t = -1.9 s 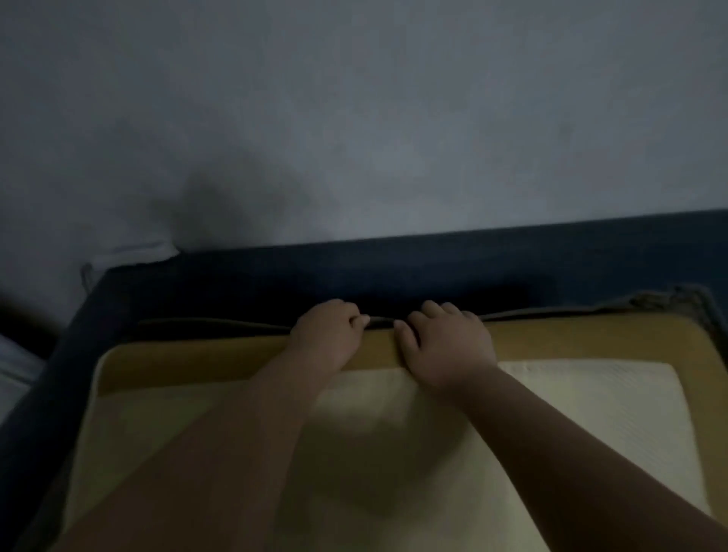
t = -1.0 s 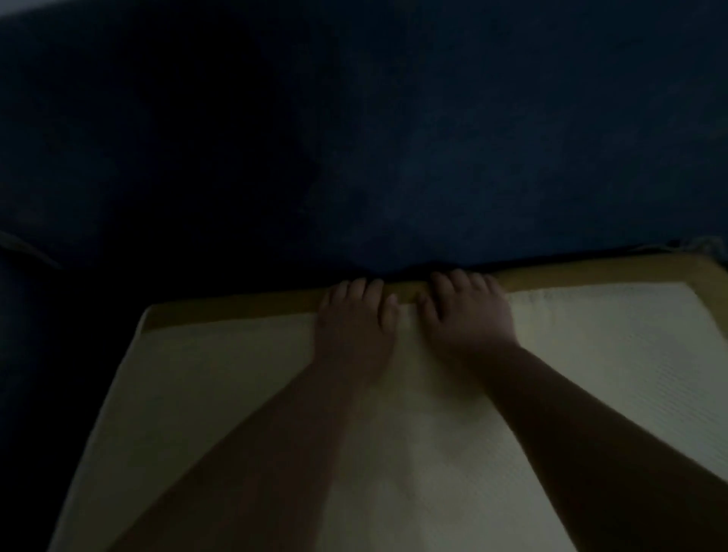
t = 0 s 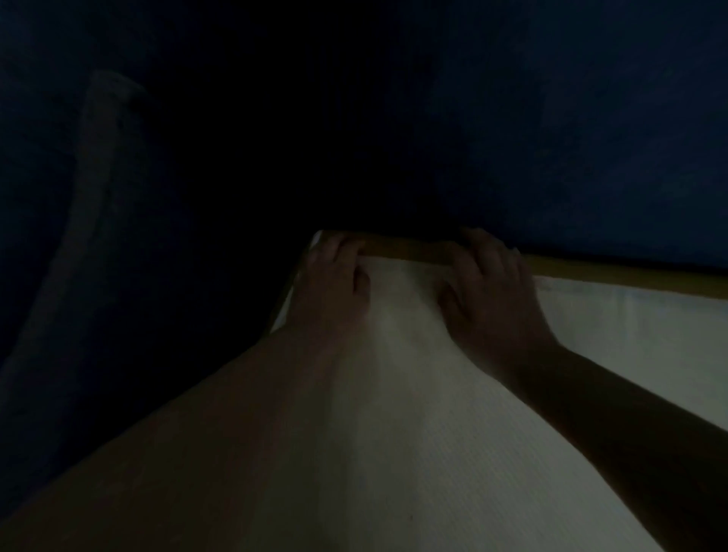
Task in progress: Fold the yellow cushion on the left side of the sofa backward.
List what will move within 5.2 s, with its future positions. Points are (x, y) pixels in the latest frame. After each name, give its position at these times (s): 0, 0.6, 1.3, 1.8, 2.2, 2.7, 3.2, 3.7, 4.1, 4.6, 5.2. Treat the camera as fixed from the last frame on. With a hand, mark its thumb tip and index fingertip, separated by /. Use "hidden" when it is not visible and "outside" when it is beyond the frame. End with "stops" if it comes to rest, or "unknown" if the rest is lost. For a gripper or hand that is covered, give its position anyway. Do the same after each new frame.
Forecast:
left hand: (364, 265)/(360, 239) (359, 258)/(349, 223) (494, 305)/(484, 260) (690, 341)/(691, 293) outside/(721, 285) outside outside outside outside outside (702, 454)/(701, 376)
right hand: (441, 285)/(445, 248) (375, 269)/(384, 234) (507, 287)/(520, 246) outside outside outside outside outside outside outside outside

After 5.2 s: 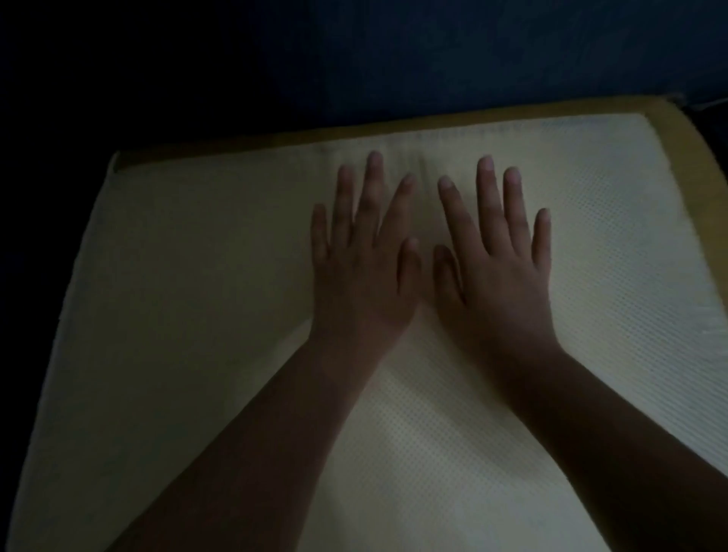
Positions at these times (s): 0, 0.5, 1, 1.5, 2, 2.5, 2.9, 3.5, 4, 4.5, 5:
left hand: (409, 238)/(400, 177) (285, 244)/(273, 182) (173, 292)/(175, 237) (122, 297)/(111, 252) (16, 395)/outside (92, 448)/(88, 385) (282, 455)/(267, 396) (483, 431)/(469, 361) (633, 437)/(618, 354) (653, 433)/(624, 357) outside
right hand: (445, 246)/(455, 176) (323, 253)/(340, 189) (217, 295)/(227, 242) (119, 311)/(138, 265) outside (118, 447)/(130, 382) (295, 441)/(299, 371) (521, 432)/(532, 361) (694, 431)/outside outside outside

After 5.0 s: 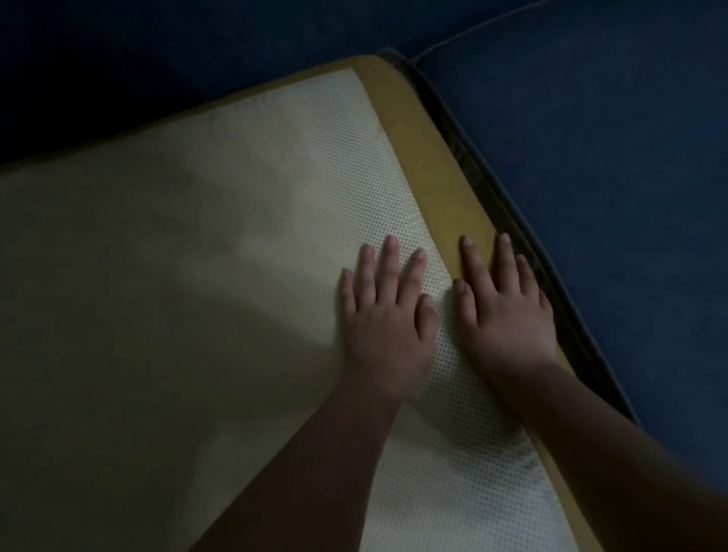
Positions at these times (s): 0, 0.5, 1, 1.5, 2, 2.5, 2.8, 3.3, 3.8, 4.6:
left hand: (427, 297)/(415, 248) (427, 306)/(418, 254) (456, 445)/(455, 371) (476, 516)/(473, 430) (379, 501)/(379, 432) (234, 533)/(240, 459) outside/(57, 488) outside/(2, 511) outside outside
right hand: (461, 282)/(473, 235) (464, 303)/(474, 256) (521, 424)/(551, 348) (521, 504)/(541, 422) (442, 518)/(454, 435) (241, 537)/(251, 460) (107, 547)/(107, 460) outside/(82, 478) outside outside

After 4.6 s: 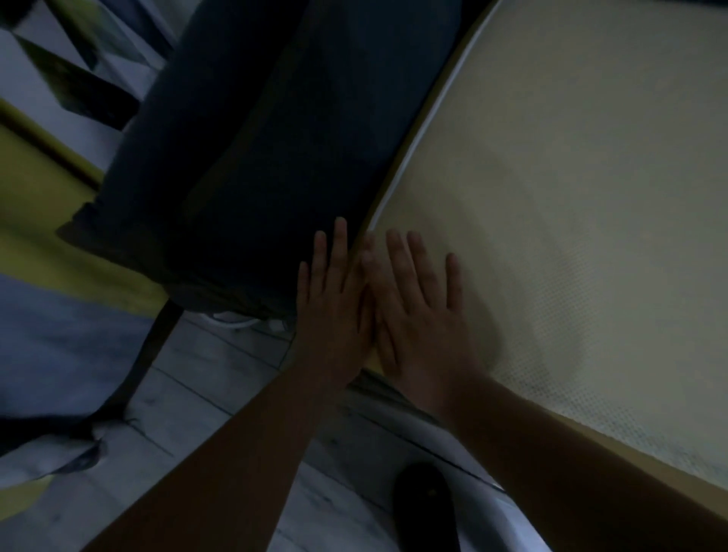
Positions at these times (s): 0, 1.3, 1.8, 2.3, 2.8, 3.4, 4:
left hand: (373, 283)/(362, 233) (695, 442)/(698, 376) outside outside outside outside (621, 472)/(651, 427)
right hand: (374, 312)/(377, 251) outside outside outside outside outside outside

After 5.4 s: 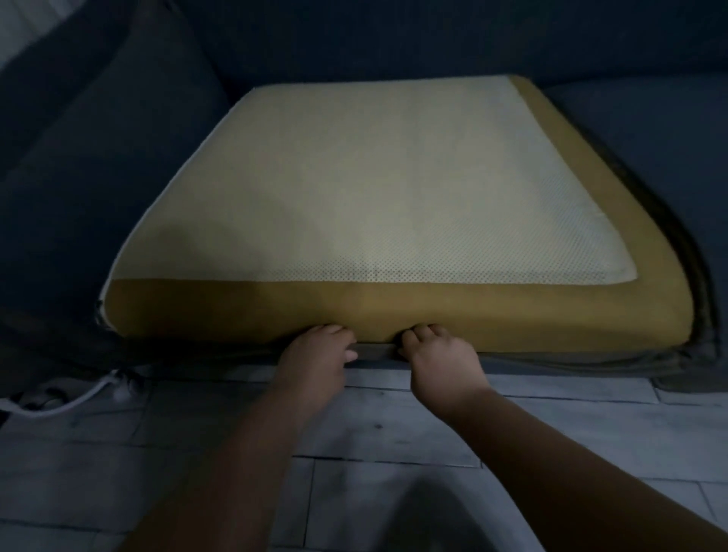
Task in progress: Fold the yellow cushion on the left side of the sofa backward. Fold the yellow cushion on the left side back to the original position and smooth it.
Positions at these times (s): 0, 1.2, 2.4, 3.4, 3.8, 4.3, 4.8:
yellow seat cushion with white mesh underside: (387, 182) hidden outside (385, 94) (382, 149) (375, 180) (395, 207)

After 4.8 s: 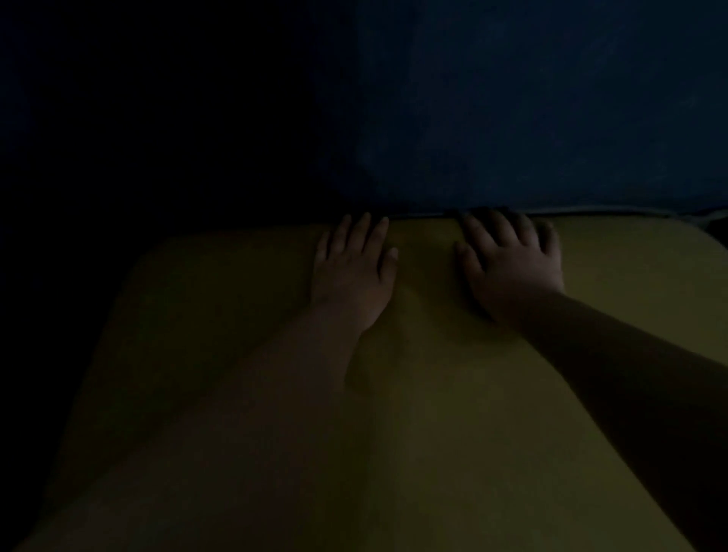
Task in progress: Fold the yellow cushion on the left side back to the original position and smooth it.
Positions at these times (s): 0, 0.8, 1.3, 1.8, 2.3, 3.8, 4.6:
yellow seat cushion with white mesh underside: (421, 421) (421, 421) (421, 421) (421, 421) (429, 476) outside outside
left hand: (392, 247)/(381, 213) outside outside outside outside outside outside
right hand: (460, 245)/(467, 209) outside outside outside outside outside outside

